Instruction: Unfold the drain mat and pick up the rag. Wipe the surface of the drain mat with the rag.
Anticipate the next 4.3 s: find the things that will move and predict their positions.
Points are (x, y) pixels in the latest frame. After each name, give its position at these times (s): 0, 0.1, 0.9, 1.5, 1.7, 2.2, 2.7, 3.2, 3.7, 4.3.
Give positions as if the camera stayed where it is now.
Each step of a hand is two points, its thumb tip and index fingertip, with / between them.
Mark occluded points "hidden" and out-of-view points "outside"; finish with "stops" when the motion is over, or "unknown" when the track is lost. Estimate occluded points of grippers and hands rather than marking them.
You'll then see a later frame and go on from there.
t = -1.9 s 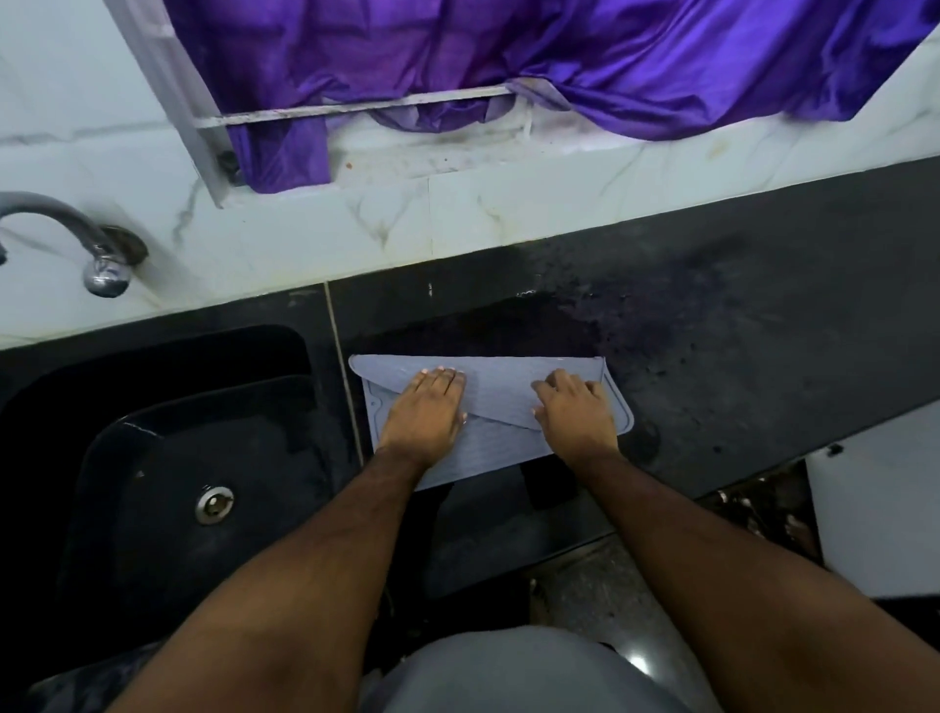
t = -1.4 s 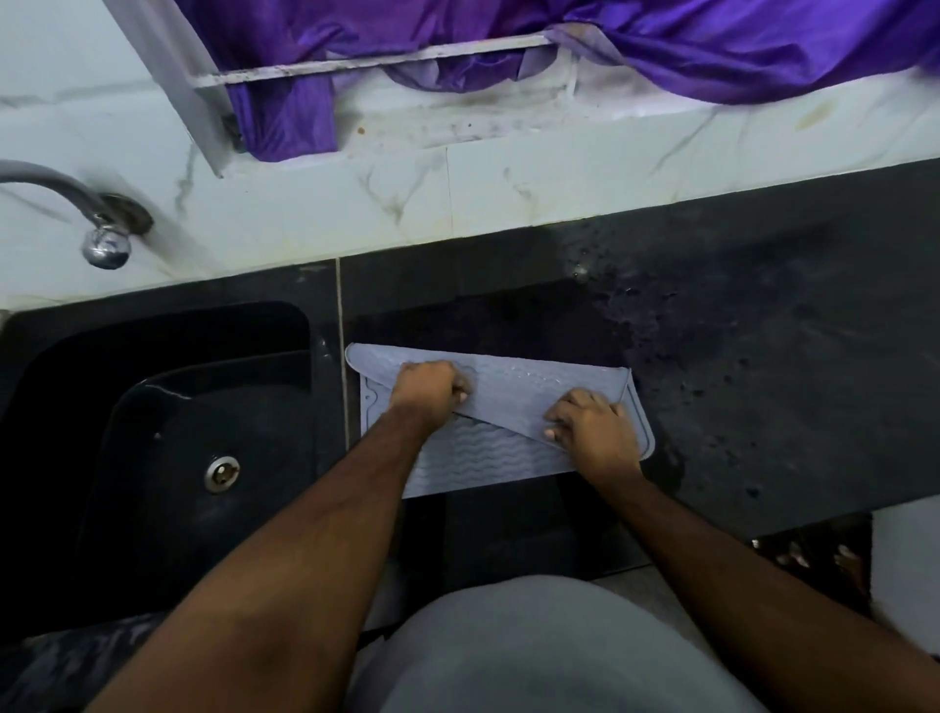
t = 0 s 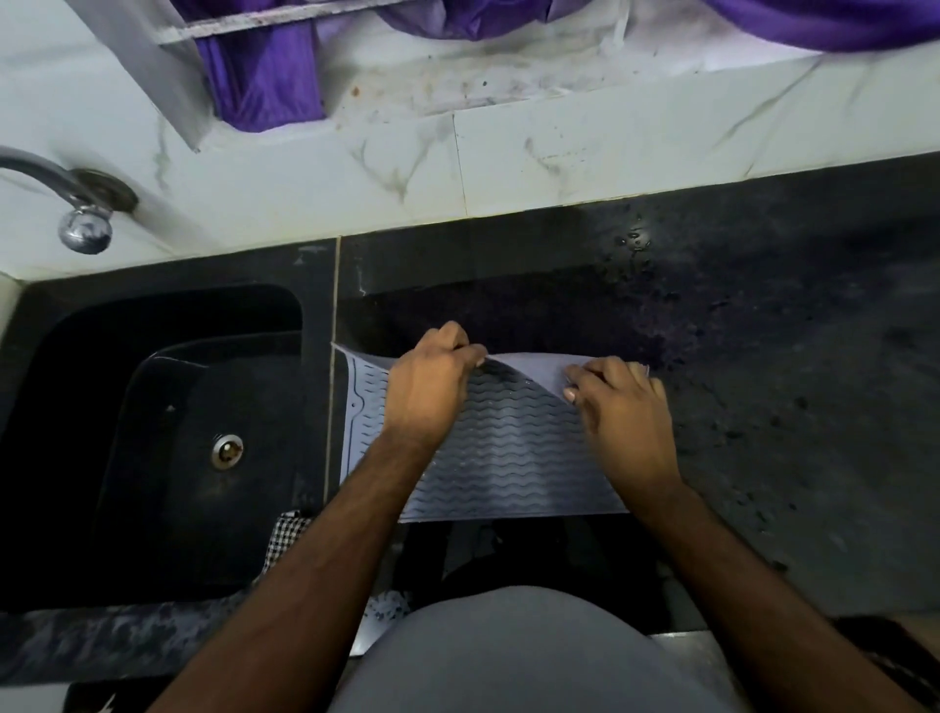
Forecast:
black and white checkered rag: (285, 542) (285, 542) (285, 542) (285, 542) (288, 555) (297, 588) (241, 522) (127, 467) (220, 402) (235, 492)
left hand: (468, 360)/(479, 349) (473, 346)/(481, 336) (477, 359)/(462, 329) (378, 423)/(359, 394) (333, 450)/(314, 421) (313, 533)/(298, 515) (212, 471)/(236, 470) (0, 379)/(106, 358) (122, 308)/(149, 315) (306, 356)/(302, 306)
right hand: (573, 393)/(573, 373) (550, 398)/(562, 358) (537, 378)/(532, 343) (448, 422)/(435, 388) (398, 441)/(385, 410) (299, 520)/(295, 482) (198, 524)/(249, 444) (95, 433)/(116, 420) (268, 355)/(289, 309) (237, 398)/(216, 370)

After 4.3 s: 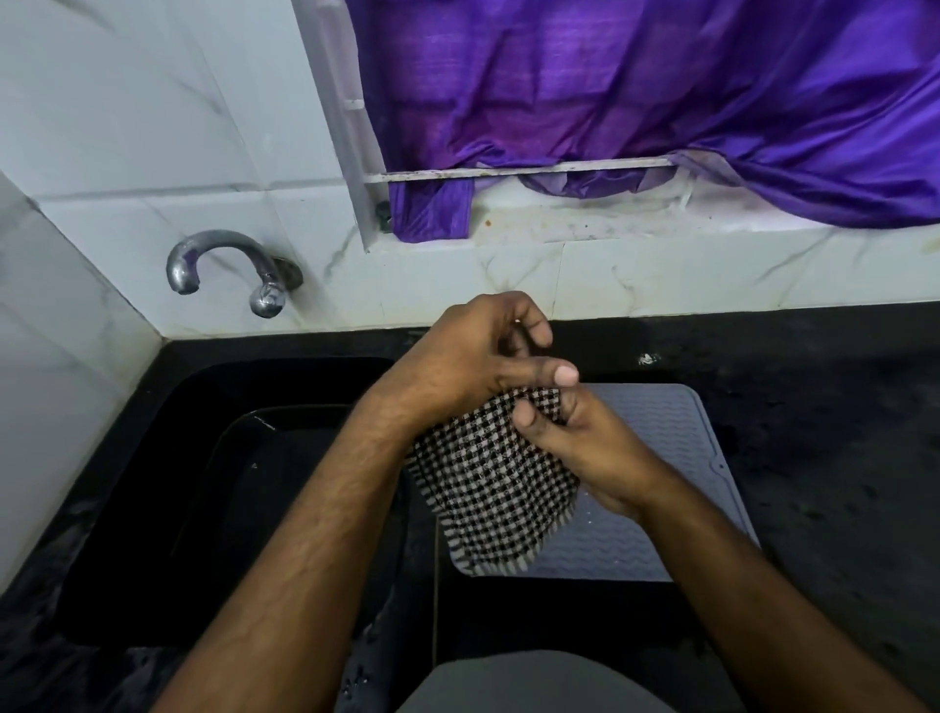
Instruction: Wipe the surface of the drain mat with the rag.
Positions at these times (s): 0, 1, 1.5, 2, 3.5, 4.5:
black and white checkered rag: (492, 478) (614, 453) (598, 453) (597, 477) (670, 419) (532, 441)
left hand: (575, 373)/(548, 347) (481, 480)/(456, 479) (465, 490)/(458, 508) (459, 514)/(450, 532) (506, 480)/(483, 451) (493, 479)/(476, 451)
right hand: (504, 405)/(484, 385) (618, 437)/(607, 419) (615, 486)/(579, 448) (610, 514)/(578, 470) (657, 436)/(664, 396) (526, 456)/(506, 411)

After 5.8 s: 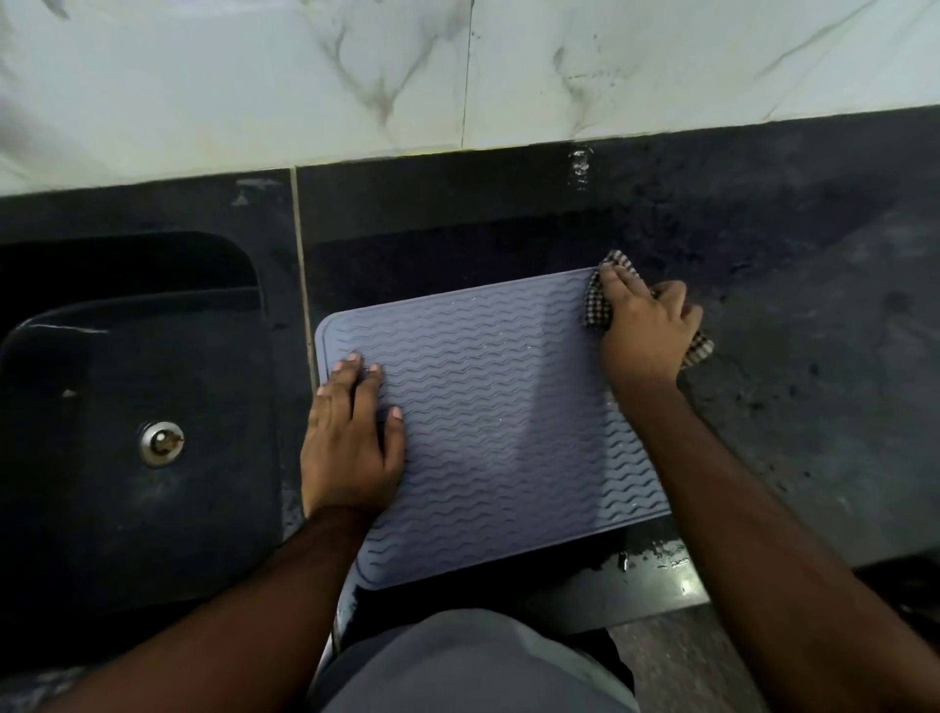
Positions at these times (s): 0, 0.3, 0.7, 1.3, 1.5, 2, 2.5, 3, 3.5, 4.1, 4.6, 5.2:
black and white checkered rag: (634, 309) (524, 330) (624, 306) (560, 310) (421, 323) (497, 312) (462, 319) (405, 332) (372, 332) (611, 291) (532, 314) (608, 310)
left hand: (390, 408)/(370, 367) (391, 409)/(369, 369) (392, 408)/(370, 368) (391, 408)/(371, 368) (390, 409)/(367, 369) (393, 409)/(371, 367) (394, 408)/(371, 366) (394, 407)/(369, 369) (392, 410)/(366, 394) (395, 406)/(370, 366) stops
right hand: (628, 306)/(614, 264) (516, 348)/(482, 307) (618, 309)/(593, 265) (561, 322)/(527, 275) (434, 335)/(386, 291) (490, 318)/(460, 282) (464, 337)/(427, 312) (413, 344)/(372, 310) (359, 356)/(326, 322) (622, 312)/(606, 261) (516, 338)/(513, 290) (598, 349)/(577, 286)

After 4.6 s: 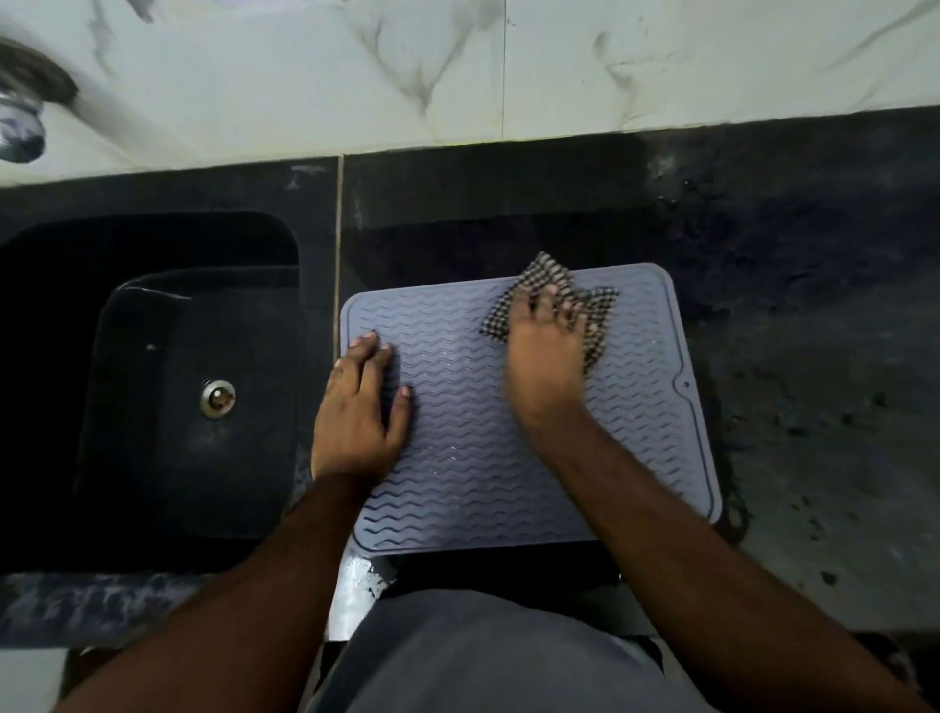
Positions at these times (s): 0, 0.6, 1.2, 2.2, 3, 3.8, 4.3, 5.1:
black and white checkered rag: (549, 309) (633, 311) (427, 339) (450, 323) (448, 309) (536, 311) (428, 329) (462, 334)
left hand: (405, 386)/(385, 348) (404, 387)/(386, 349) (401, 387)/(376, 348) (404, 386)/(366, 348) (377, 375)/(339, 339) (381, 379)/(354, 335) (398, 382)/(381, 335) (405, 381)/(386, 334)
right hand: (530, 331)/(533, 282) (618, 350)/(601, 284) (428, 369)/(403, 316) (448, 361)/(421, 337) (452, 347)/(445, 342) (541, 340)/(519, 333) (440, 372)/(395, 322) (484, 348)/(442, 305)

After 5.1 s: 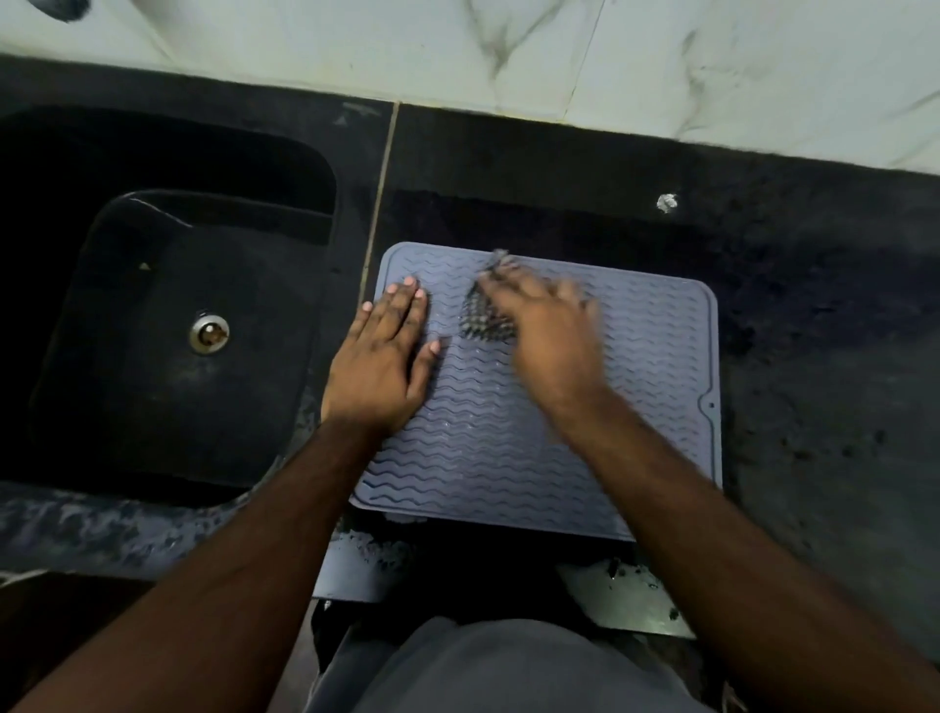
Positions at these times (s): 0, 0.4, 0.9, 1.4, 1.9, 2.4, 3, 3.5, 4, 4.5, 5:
black and white checkered rag: (502, 301) (596, 327) (629, 328) (518, 328) (630, 343) (619, 334) (590, 347) (597, 388) (649, 323) (709, 352) (608, 340)
left hand: (432, 340)/(418, 291) (433, 339)/(420, 292) (436, 343)/(418, 293) (434, 339)/(416, 291) (438, 346)/(419, 298) (539, 327)/(507, 276) (625, 289)/(587, 304) (595, 268)/(602, 323) (520, 387)/(512, 322) (516, 391)/(501, 329) (508, 391)/(497, 329)
right hand: (522, 319)/(488, 268) (589, 348)/(565, 314) (633, 359)/(632, 306) (523, 353)/(494, 315) (636, 352)/(611, 340) (641, 322)/(639, 293) (648, 310)/(625, 297) (598, 351)/(619, 311) (652, 335)/(638, 290) (664, 340)/(654, 330) (604, 342)/(573, 315)

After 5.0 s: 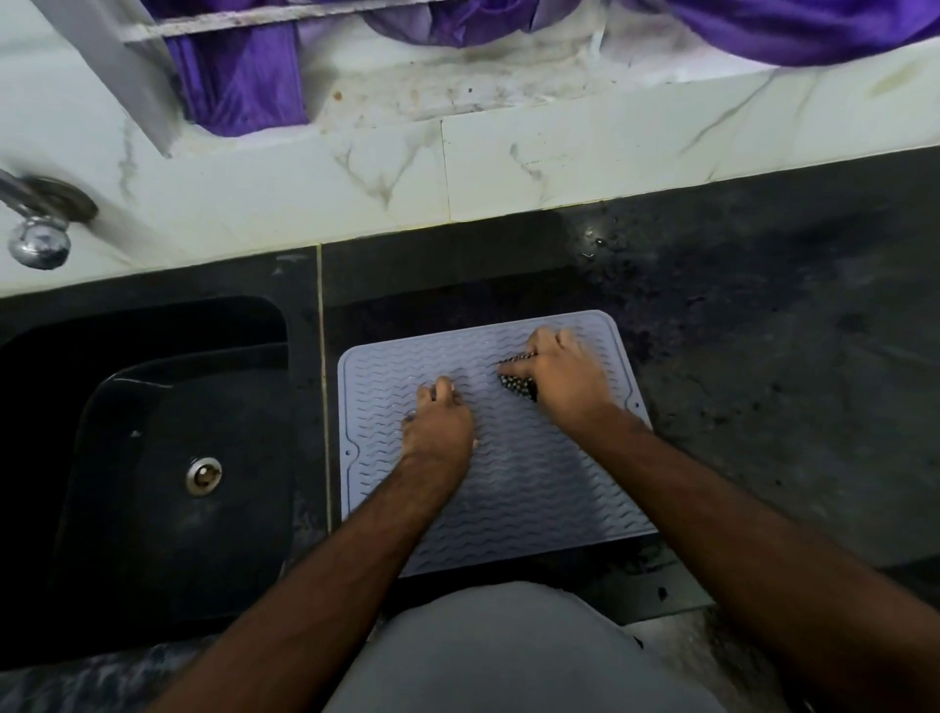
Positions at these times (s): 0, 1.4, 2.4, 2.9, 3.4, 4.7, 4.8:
black and white checkered rag: (530, 376) (593, 369) (536, 409) (544, 404) (623, 350) (511, 384) (505, 384)
left hand: (466, 443)/(444, 394) (459, 445)/(446, 404) (522, 369)/(511, 391) (550, 377)/(554, 376) (534, 423)/(510, 361) (494, 450)/(458, 329) (492, 451)/(456, 327)
right hand: (526, 379)/(497, 365) (592, 366)/(583, 355) (538, 363)/(529, 375) (541, 400)/(554, 368) (621, 374)/(640, 330) (478, 407)/(479, 362) (483, 398)/(472, 364)

